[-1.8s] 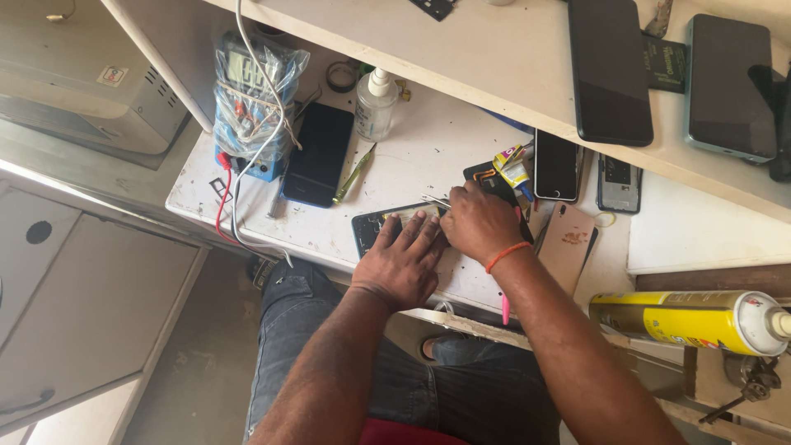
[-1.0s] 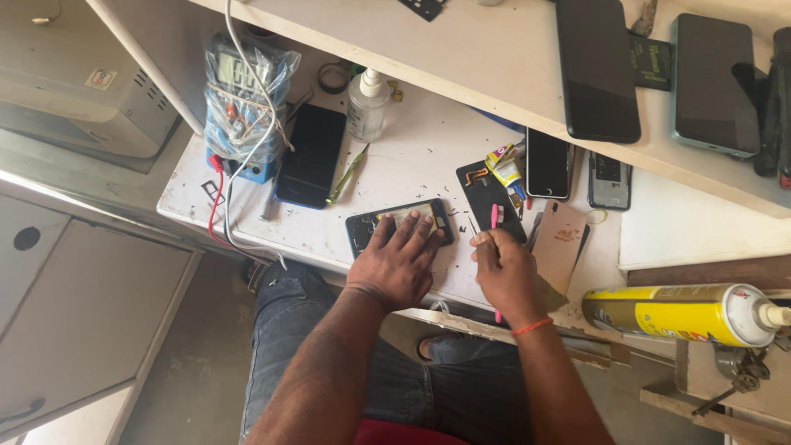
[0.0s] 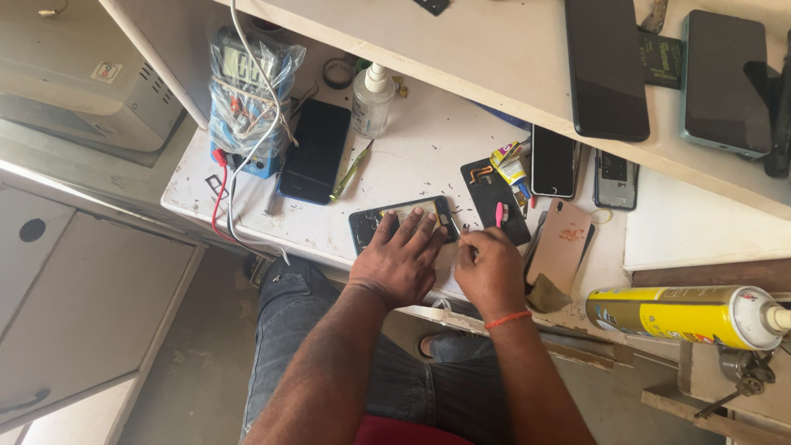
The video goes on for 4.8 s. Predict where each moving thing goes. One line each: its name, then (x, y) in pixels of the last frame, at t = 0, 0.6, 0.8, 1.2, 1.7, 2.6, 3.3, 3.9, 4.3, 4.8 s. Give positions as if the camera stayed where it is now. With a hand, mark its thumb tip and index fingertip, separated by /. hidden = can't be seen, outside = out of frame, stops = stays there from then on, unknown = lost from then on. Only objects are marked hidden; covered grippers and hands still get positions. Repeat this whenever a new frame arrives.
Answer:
metal tweezers: (461, 237) (456, 230) (452, 214) (454, 222) (454, 217) (457, 231) (451, 223) (454, 224) (476, 219) (461, 210)
right hand: (463, 242)/(461, 235) (461, 237)/(457, 232) (458, 225)/(453, 223) (462, 229)/(456, 229) (461, 226)/(456, 224) (456, 235)/(457, 231) (455, 231)/(452, 226) (454, 230)/(454, 222) (456, 219)/(466, 212) (446, 207)/(455, 212)

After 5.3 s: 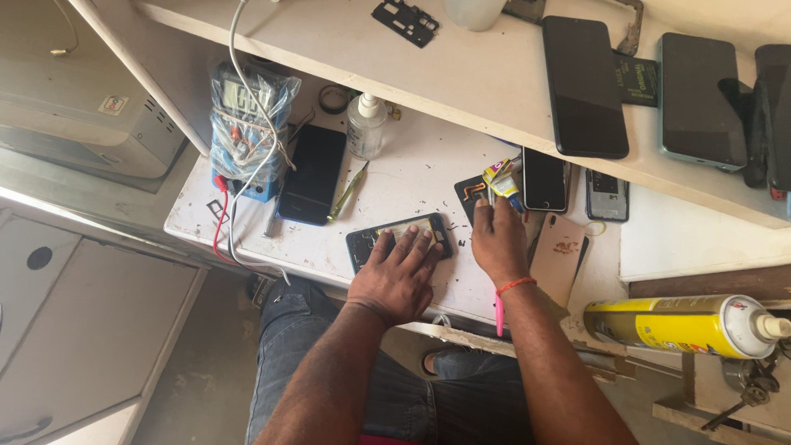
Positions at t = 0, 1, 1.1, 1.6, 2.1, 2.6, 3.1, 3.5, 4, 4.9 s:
metal tweezers: (492, 200) (451, 211) (446, 207) (473, 248) (464, 257) (457, 252) (459, 246) (448, 228) (453, 239) (456, 247)
right hand: (477, 199)/(484, 209) (442, 216)/(450, 218) (443, 216)/(452, 217) (471, 246)/(470, 245) (456, 262)/(464, 240) (457, 261)/(454, 251) (457, 255)/(454, 247) (452, 238)/(449, 234) (455, 245)/(452, 238) (457, 254)/(455, 244)

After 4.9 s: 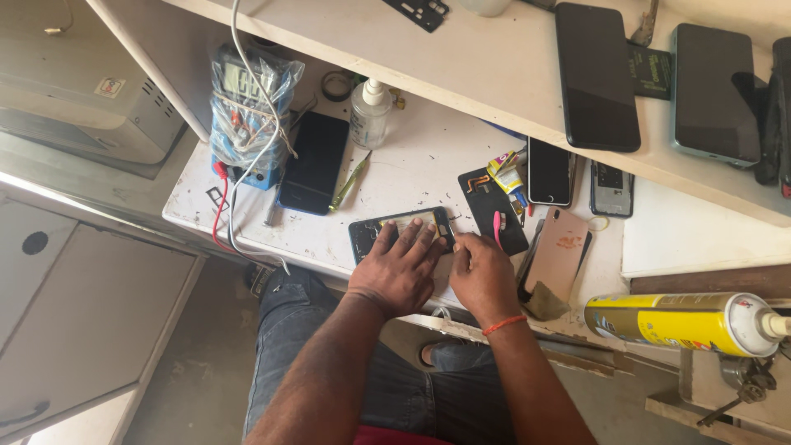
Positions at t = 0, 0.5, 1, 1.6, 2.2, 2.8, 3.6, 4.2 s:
metal tweezers: (457, 240) (455, 230) (452, 224) (454, 224) (452, 217) (455, 211) (453, 212) (422, 212)
right hand: (459, 246)/(456, 237) (456, 241)/(454, 231) (454, 233)/(453, 225) (454, 227)/(451, 222) (458, 228)/(453, 219) (470, 223)/(457, 211) (463, 215)/(458, 209) (437, 218)/(431, 212)

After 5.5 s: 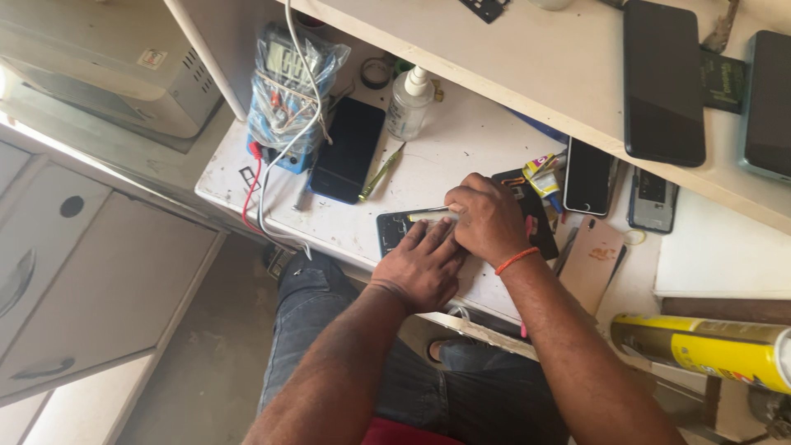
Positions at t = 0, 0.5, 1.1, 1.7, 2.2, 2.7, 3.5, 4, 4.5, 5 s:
metal tweezers: (445, 210) (446, 209) (423, 213) (420, 213) (411, 214) (423, 212) (411, 213) stops
right hand: (462, 213)/(451, 208) (461, 211)/(451, 208) (432, 212)/(424, 208) (433, 214)/(425, 211) (423, 212)/(416, 210) (432, 214)/(428, 210) (424, 215)/(420, 213) (428, 216)/(423, 217) (433, 217)/(427, 212) (426, 214)/(422, 214)

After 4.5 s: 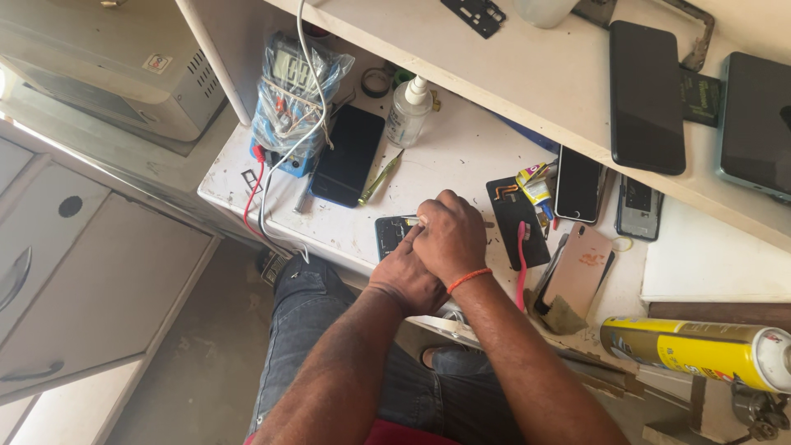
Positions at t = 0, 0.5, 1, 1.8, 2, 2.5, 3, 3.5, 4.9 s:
metal tweezers: (415, 218) (411, 218) (406, 219) (408, 201) (466, 229) (472, 288) (495, 288) (459, 265) (514, 307)
left hand: (455, 285)/(466, 249) (455, 283)/(460, 248) (453, 283)/(459, 251) (454, 282)/(460, 248) (448, 275)/(460, 239) (470, 268)/(464, 277) (365, 200)/(363, 213) (387, 241)/(385, 207) (441, 273)/(438, 232)
right hand: (428, 222)/(422, 218) (422, 219)/(418, 220) (419, 222)/(413, 219) (423, 211)/(417, 206) (475, 232)/(475, 226) (474, 290)/(475, 285) (486, 296)/(492, 275) (454, 261)/(463, 240) (502, 289)/(504, 276)

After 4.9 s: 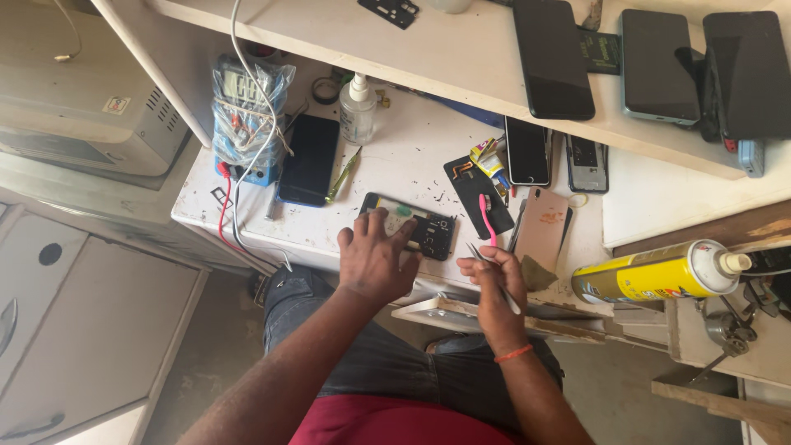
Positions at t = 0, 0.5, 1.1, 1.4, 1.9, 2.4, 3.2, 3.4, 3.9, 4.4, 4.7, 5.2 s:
metal tweezers: (494, 279) (481, 272) (471, 273) (470, 276) (465, 280) (466, 276) (461, 242) (476, 230) (488, 211) stops
left hand: (420, 259)/(410, 221) (416, 249)/(395, 219) (428, 276)/(432, 236) (429, 277)/(432, 237) (431, 271)/(433, 239) stops
right hand: (480, 265)/(481, 252) (461, 263)/(466, 256) (456, 258)/(464, 255) (453, 259)/(462, 255) (451, 261)/(457, 257) (451, 253)/(457, 251) (447, 226)/(455, 224) (455, 216)/(459, 216) (464, 202)/(467, 203) (469, 205)/(473, 204) (462, 197)/(462, 202) (468, 201)/(470, 202)

